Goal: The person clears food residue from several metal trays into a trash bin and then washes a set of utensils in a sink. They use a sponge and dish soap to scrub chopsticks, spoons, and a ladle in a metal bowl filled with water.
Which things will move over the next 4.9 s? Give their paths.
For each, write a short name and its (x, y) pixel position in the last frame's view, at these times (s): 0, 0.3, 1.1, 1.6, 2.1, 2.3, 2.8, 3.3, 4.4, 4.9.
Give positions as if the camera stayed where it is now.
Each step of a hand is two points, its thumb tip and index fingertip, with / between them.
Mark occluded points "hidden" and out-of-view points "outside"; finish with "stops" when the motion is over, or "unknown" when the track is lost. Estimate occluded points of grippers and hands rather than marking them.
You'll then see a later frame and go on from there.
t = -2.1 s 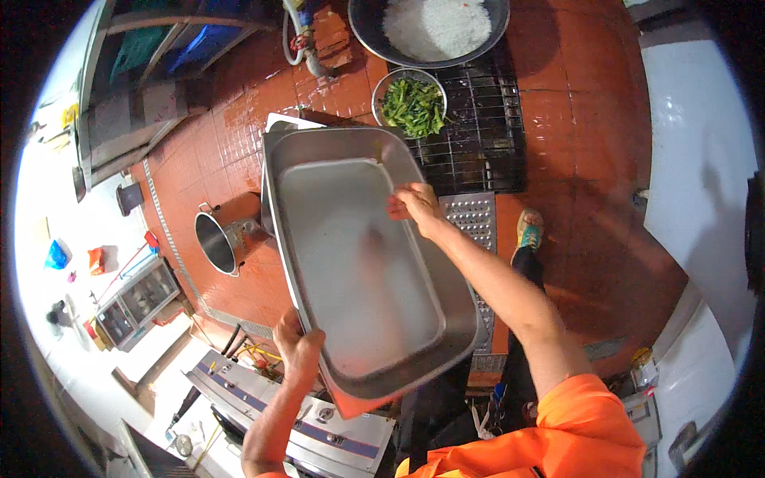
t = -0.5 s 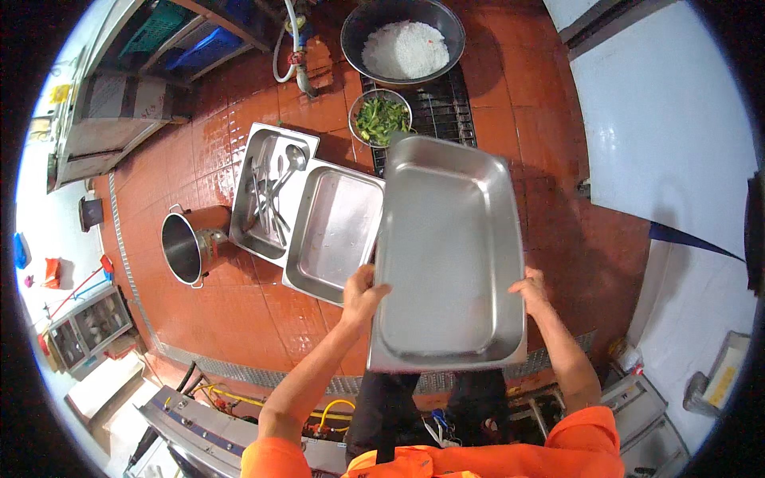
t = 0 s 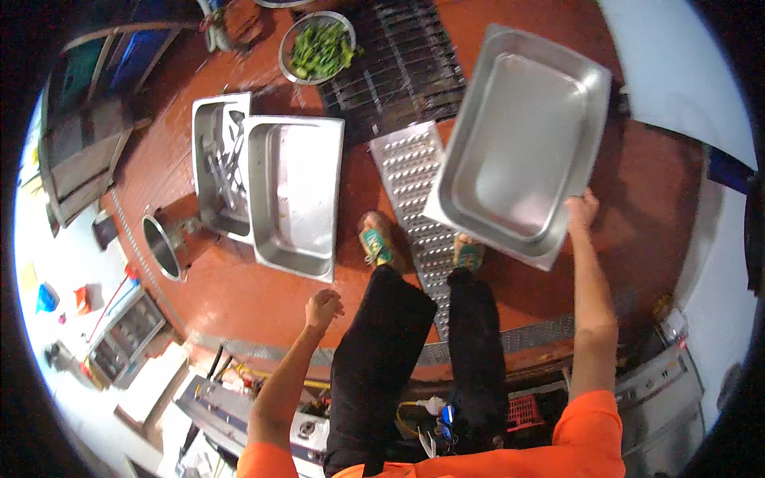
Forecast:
left hand: (336, 300)/(339, 298) (328, 319)/(331, 318) (354, 435)/(359, 434) (312, 415)/(315, 415) (315, 427)/(317, 426) (308, 424)/(310, 423) (282, 425)/(283, 424) (270, 405)/(273, 409) (309, 436)/(315, 439) (295, 424)/(302, 427)
right hand: (569, 200)/(571, 189) (561, 197)/(566, 188) (571, 322)/(565, 310) (460, 406)/(462, 408) (346, 445)/(348, 428) (368, 430)/(368, 418) (347, 342)/(351, 326) (287, 353)/(292, 343) (337, 92)/(344, 97) (334, 77)/(330, 78)

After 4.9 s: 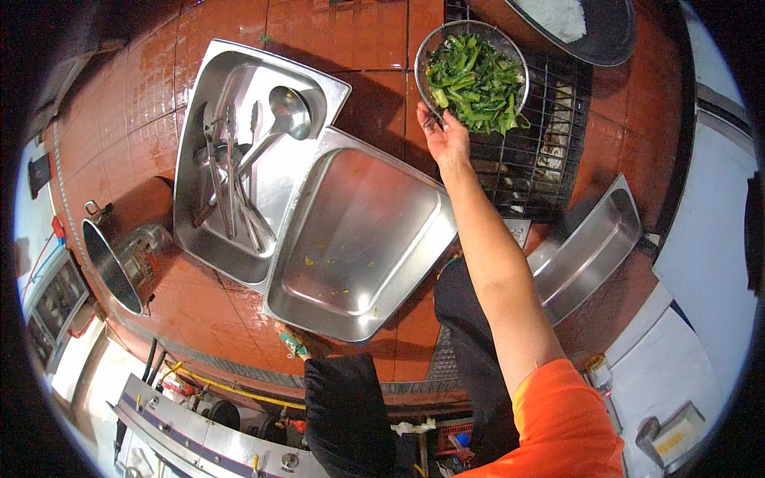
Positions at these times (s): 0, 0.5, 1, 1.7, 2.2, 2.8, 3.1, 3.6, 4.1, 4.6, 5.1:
round wire mesh strainer: (472, 76) (503, 125) (499, 195) hidden hidden hidden hidden hidden hidden hidden hidden
green vegetable scraps: (475, 82) (510, 130) (513, 208) hidden hidden hidden hidden hidden hidden (36, 182) (38, 184)
left hand: outside (324, 476)/(328, 474) (329, 471)/(332, 472) (171, 420)/(171, 419) (143, 400)/(143, 400) (39, 288)/(39, 286) (53, 284)/(53, 284) unknown
right hand: (447, 112)/(437, 107) (509, 173)/(507, 166) (525, 274)/(523, 266) unknown

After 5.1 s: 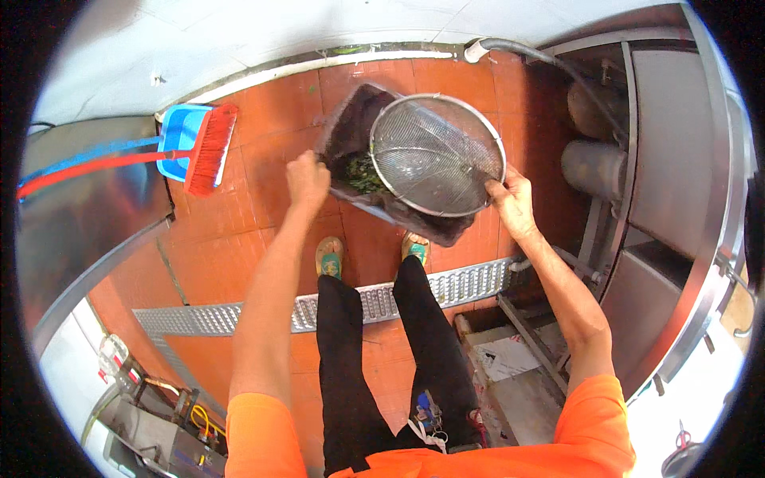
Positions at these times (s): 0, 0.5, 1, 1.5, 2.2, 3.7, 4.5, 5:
round wire mesh strainer: (436, 155) (427, 221) (388, 347) (318, 457) (244, 454) (352, 474) (382, 460) (404, 461)
green vegetable scraps: (362, 173) (301, 165) (301, 165) hidden hidden hidden hidden hidden
gray lined trash bin: (388, 167) (286, 165) stops
left hand: (316, 167)/(314, 165) (227, 218)/(219, 201) (229, 280)/(234, 274) (332, 404)/(329, 399) (341, 466)/(339, 461) outside outside outside
right hand: (492, 184)/(484, 171) (457, 289)/(452, 285) (385, 426)/(384, 428) outside (236, 460)/(237, 460) outside (378, 474)/(377, 473) (367, 476)/(366, 474)

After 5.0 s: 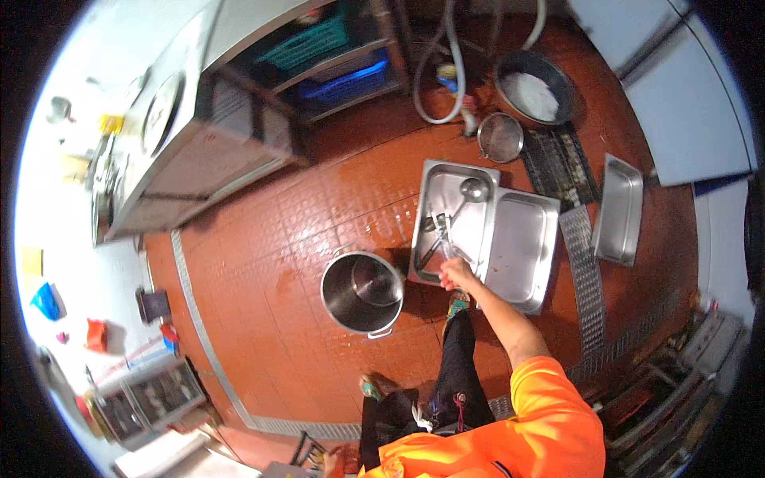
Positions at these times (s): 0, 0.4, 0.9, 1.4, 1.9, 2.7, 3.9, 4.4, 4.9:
large steel bowl with utensils: (97, 206) (97, 206) (97, 206) (97, 206) (97, 206) (97, 206) (111, 174) (136, 116) (151, 68)
left hand: (343, 447)/(348, 445) (309, 432)/(312, 429) (279, 422)/(281, 420) (210, 377)/(212, 375) (193, 361)/(195, 359) (101, 242)/(109, 240) (94, 212)/(95, 212) (109, 164)/(109, 164) (124, 117)/(120, 119)
right hand: (445, 266)/(443, 267) (466, 347)/(464, 353) (304, 348)/(308, 355) (225, 295)/(226, 290) (170, 255)/(173, 256) (165, 246)/(168, 247) (193, 300)/(194, 302) (249, 294)/(250, 292) (368, 182)/(362, 179)

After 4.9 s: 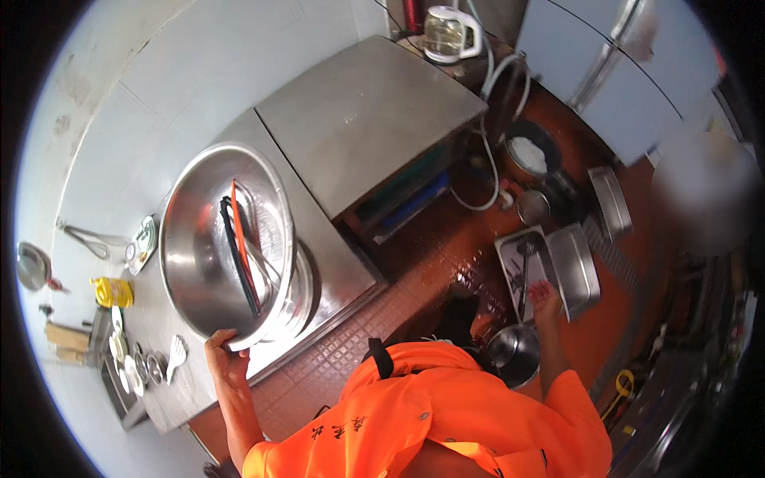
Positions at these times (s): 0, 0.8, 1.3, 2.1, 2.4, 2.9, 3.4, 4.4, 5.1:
large steel bowl with utensils: (227, 246) (238, 247) (274, 236) (279, 233) (272, 214) (263, 224) (250, 224) (268, 173) (357, 103)
left hand: (230, 330)/(227, 335) (269, 328)/(267, 326) (332, 319)/(328, 317) (333, 316)/(332, 314) (306, 296)/(305, 294) (289, 311)/(285, 305) (270, 308)/(268, 306) (274, 246)/(272, 244) (357, 148)/(358, 146)
right hand: (550, 283)/(543, 283) (431, 87)/(427, 89) (331, 123)/(330, 131) (375, 123)/(370, 129) (450, 106)/(450, 112) (318, 173)/(314, 151) (501, 110)/(516, 114) (515, 72)/(510, 80) (505, 71)/(510, 70)

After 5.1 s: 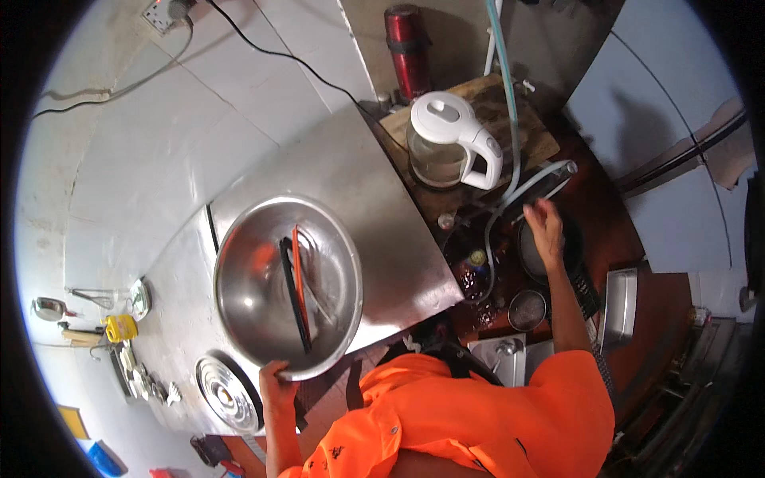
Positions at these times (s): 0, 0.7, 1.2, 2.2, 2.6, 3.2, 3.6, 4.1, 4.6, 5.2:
large steel bowl with utensils: (288, 287) (320, 278) (325, 272) stops
glass kettle with white lid: (448, 143) (446, 137) (451, 149) (406, 220) (391, 222) (385, 218) (382, 217) (384, 216) (396, 214) (448, 174)
left hand: (282, 359)/(281, 360) (315, 356)/(314, 357) (313, 341)/(316, 339) (304, 343)/(315, 330) (306, 354)/(312, 339) (304, 361)/(312, 347) (310, 364)/(317, 351) (318, 366)/(323, 354) (318, 368)/(326, 356) (320, 362)/(328, 352)
right hand: (527, 210)/(538, 202) (484, 161)/(486, 157) (515, 157)/(514, 150) (464, 193)/(457, 178) (440, 187)/(431, 170) (419, 180)/(412, 162) (412, 177)/(404, 159) (412, 178)/(402, 160) (431, 176)/(416, 162) (524, 160)/(514, 143)

